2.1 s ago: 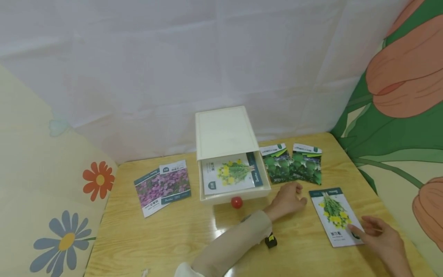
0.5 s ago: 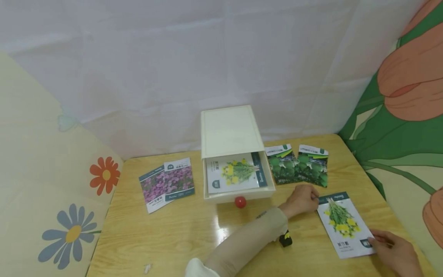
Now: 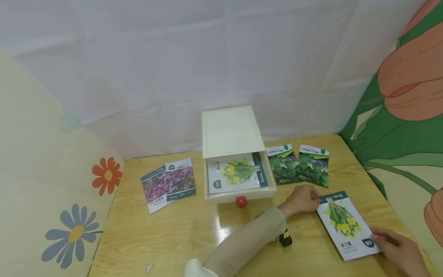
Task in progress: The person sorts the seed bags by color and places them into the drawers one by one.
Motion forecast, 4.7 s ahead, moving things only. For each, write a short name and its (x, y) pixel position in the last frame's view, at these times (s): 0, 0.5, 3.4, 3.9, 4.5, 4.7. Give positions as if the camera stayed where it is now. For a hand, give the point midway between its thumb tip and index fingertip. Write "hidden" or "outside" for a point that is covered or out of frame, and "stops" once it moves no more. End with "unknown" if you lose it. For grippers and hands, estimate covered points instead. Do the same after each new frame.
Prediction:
yellow dandelion seed bag: (347, 225) (347, 228) (349, 207) (333, 197) (315, 192) (309, 190)
left hand: (325, 202) (327, 204) (315, 208) (300, 199) (282, 195) (277, 194)
right hand: (382, 239) (379, 235) (382, 196) (371, 195) (352, 189) unknown

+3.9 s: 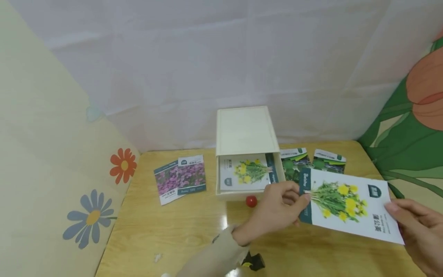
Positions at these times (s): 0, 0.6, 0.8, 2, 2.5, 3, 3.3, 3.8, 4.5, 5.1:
yellow dandelion seed bag: (347, 204) (328, 198) (322, 195) (285, 186) (270, 180) (261, 177) (256, 175) (254, 173) (252, 171) (251, 165)
left hand: (312, 204) (294, 197) (288, 196) (253, 193) (239, 190) (230, 189) (225, 188) (222, 187) (221, 182) (222, 175)
right hand: (390, 205) (369, 198) unknown

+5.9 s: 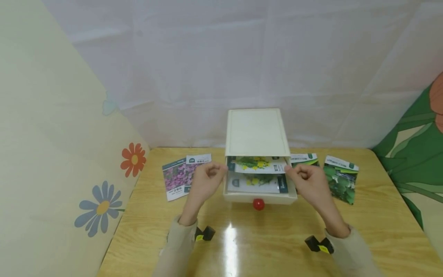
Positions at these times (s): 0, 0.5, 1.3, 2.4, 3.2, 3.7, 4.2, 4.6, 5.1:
left hand: (229, 170) (228, 168) (228, 147) (230, 148) stops
right hand: (291, 175) (295, 178) (292, 187) (255, 208) (255, 207) (254, 203) (254, 199) (254, 197) (253, 192)

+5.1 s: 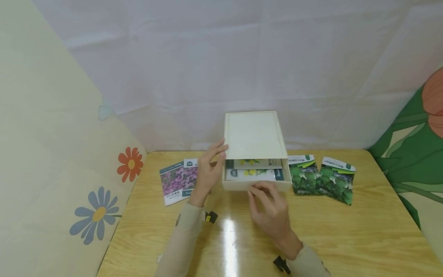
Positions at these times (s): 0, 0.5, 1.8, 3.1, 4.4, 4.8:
white upper drawer with red knob: (257, 176) (257, 176) (257, 176) (256, 166) stops
right hand: (252, 192) (252, 188) (251, 181) (251, 173) (250, 169) (250, 169)

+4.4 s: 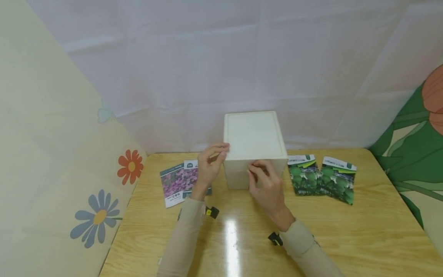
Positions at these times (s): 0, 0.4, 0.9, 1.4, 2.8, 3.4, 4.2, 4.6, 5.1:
white lower drawer with red knob: (241, 180) (241, 180) (241, 180) (241, 180) (253, 181) (253, 182) (254, 181) (254, 183) (255, 186)
right hand: (250, 170) (250, 170) (254, 170) (256, 177) (252, 183) (252, 184) (252, 189) (252, 194) (253, 201)

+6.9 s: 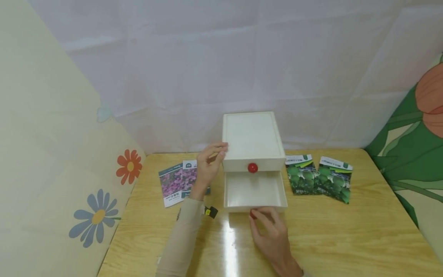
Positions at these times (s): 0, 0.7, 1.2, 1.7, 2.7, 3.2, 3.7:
purple flower seed bag: (190, 176) (190, 176) (190, 176) (190, 176) (190, 176) (201, 186) (201, 184)
left hand: (227, 151) (227, 151) (216, 154) (201, 158) (189, 161) (189, 166) (190, 168)
right hand: (254, 217) (251, 222) (226, 232) (212, 232) (205, 207) (206, 195) (207, 191)

